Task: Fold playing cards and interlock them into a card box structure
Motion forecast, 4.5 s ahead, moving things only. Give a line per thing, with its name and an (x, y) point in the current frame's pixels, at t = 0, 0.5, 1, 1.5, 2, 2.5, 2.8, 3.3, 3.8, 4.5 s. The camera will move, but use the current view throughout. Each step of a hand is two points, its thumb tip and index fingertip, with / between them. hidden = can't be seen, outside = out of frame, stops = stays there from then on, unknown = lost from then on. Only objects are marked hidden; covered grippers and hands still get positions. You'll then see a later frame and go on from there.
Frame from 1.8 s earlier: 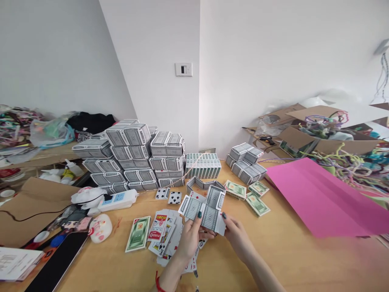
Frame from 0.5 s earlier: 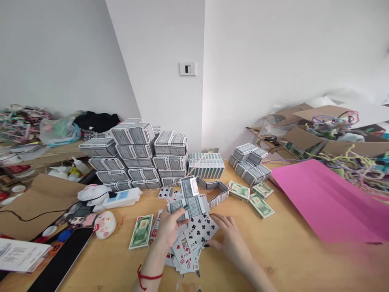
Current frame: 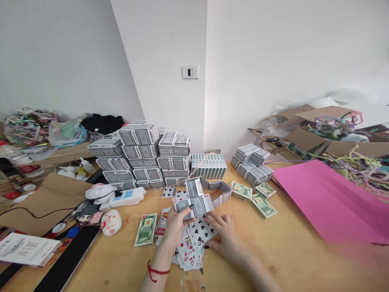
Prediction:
interlocked folded playing card piece: (195, 202) (194, 200) (188, 196) (191, 196) (193, 197) (194, 198) (193, 198) (188, 196) (195, 198) (195, 198)
clubs playing card: (205, 230) (204, 227) (208, 221) (212, 219) (208, 226) (212, 225) (214, 223) (212, 227) (217, 223) (212, 226)
left hand: (191, 208)/(187, 201) (191, 208)/(186, 200) (185, 206)/(182, 201) (187, 206)/(185, 205) (189, 207)/(186, 202) (191, 208)/(187, 204) (191, 208)/(185, 203) (186, 206)/(179, 202) (191, 209)/(189, 207) (193, 208)/(187, 204)
right hand: (207, 244)/(203, 220) (209, 233)/(204, 230) (215, 223)/(213, 226) (221, 223)/(214, 222) (217, 227)/(209, 227) (219, 225)/(212, 223) (222, 223)/(216, 220) (218, 227)/(217, 215) (222, 232)/(219, 238) (216, 231)/(213, 241)

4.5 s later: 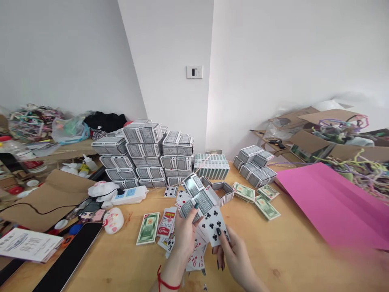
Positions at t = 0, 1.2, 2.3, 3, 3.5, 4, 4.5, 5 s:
interlocked folded playing card piece: (199, 198) (209, 204) (210, 218) (211, 213) (213, 216) stops
clubs playing card: (215, 226) (220, 227) (223, 225) (219, 219) (217, 225) stops
left hand: (196, 208)/(190, 203) (208, 213)/(200, 207) (199, 215)/(206, 209) (203, 222)/(201, 205) (205, 220)/(201, 206) (204, 221)/(202, 208) (205, 221)/(202, 208) (208, 221)/(203, 210)
right hand: (220, 232)/(216, 241) (225, 225)/(224, 236) (237, 226)/(229, 210) (233, 218)/(233, 205) (233, 221)/(232, 222) (229, 224)/(229, 224) (227, 224)/(226, 228) (228, 223)/(231, 231)

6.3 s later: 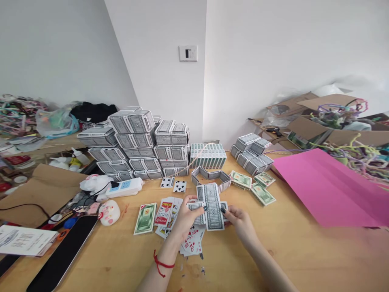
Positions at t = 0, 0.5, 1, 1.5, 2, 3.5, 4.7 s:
interlocked folded playing card piece: (208, 208) (209, 204) (210, 205) (209, 203) (209, 203) (211, 202) (218, 205)
left hand: (205, 208)/(198, 198) (200, 209)/(197, 196) (202, 209)/(199, 197) (207, 210)/(206, 202) (207, 209)/(207, 205) (212, 213)/(212, 210) (216, 218)/(215, 217)
right hand: (223, 209)/(222, 217) (226, 208)/(225, 214) (225, 210)/(226, 215) (224, 208)/(222, 212) (225, 210)/(223, 215) (225, 209)/(222, 204) (231, 207)/(227, 210)

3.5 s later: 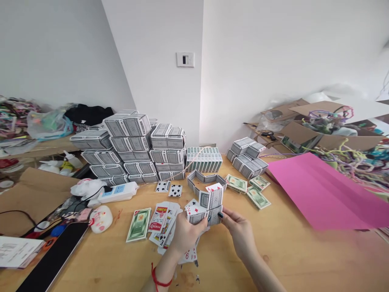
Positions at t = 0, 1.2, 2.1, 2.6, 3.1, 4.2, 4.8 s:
interlocked folded playing card piece: (207, 207) (213, 210) (215, 211) (211, 210) (214, 204) (209, 200) (184, 197)
left hand: (207, 218)/(208, 216) (211, 223)/(210, 222) (195, 205)/(201, 205) (192, 202)/(193, 202) (207, 214)/(209, 209) (199, 210)/(199, 200) (178, 199)/(178, 196)
right hand: (221, 213)/(218, 208) (226, 212)/(223, 214) (227, 207)/(223, 207) (223, 211)/(219, 210) (224, 211)/(220, 208) (230, 210)/(225, 208) (204, 227)/(204, 207)

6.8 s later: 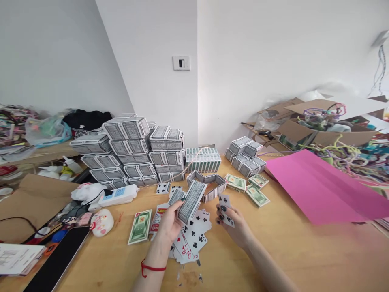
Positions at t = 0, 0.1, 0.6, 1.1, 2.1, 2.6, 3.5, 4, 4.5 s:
interlocked folded playing card piece: (188, 200) (189, 200) (188, 199) (189, 199) (192, 202) (192, 201) (193, 203) (196, 201) (198, 205)
black-suit playing card: (226, 211) (215, 207) (217, 203) (219, 207) (216, 210) (216, 211) (218, 212) (221, 206) (218, 212)
left hand: (184, 203)/(186, 199) (184, 203)/(186, 199) (183, 202)/(185, 197) (183, 202)/(186, 200) (188, 203)/(187, 196) (187, 202)/(186, 196) (189, 203)/(188, 198) (190, 202)/(188, 193) (196, 208)/(192, 191)
right hand: (223, 208)/(218, 211) (220, 209)/(218, 211) (225, 206)/(222, 193) (228, 207)/(225, 194) (225, 209)/(221, 196) (223, 208)/(217, 199) (224, 207)/(218, 200) (225, 209)/(217, 206) (221, 213)/(213, 209)

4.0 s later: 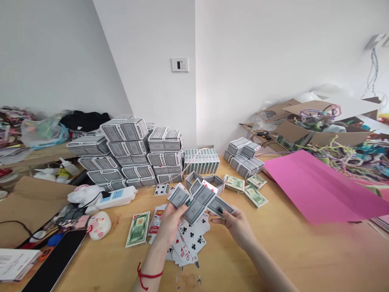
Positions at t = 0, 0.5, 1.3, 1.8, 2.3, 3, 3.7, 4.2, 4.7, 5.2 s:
interlocked folded playing card piece: (194, 202) (196, 207) (199, 212) (202, 213) (204, 215) (207, 218) (208, 218) (205, 208) (209, 210) (211, 214)
black-suit playing card: (220, 208) (217, 213) (220, 211) (219, 213) (220, 214) (221, 216) (221, 216) hidden hidden hidden
left hand: (189, 204)/(186, 194) (195, 209)/(191, 192) (195, 212)/(196, 204) (196, 213)/(198, 202) (198, 214)/(199, 203) (201, 217)/(201, 204) (202, 218)/(203, 205) (199, 214)/(204, 208) (201, 218)/(209, 216) (203, 217)/(208, 213)
right hand: (223, 210)/(216, 207) (219, 214)/(211, 210) (223, 212)/(221, 218) (221, 214)/(220, 219) (221, 215)/(220, 215) (220, 217)/(216, 218) (219, 218)/(216, 217) (223, 213)/(224, 204) (219, 216)/(221, 201) (218, 217)/(214, 215)

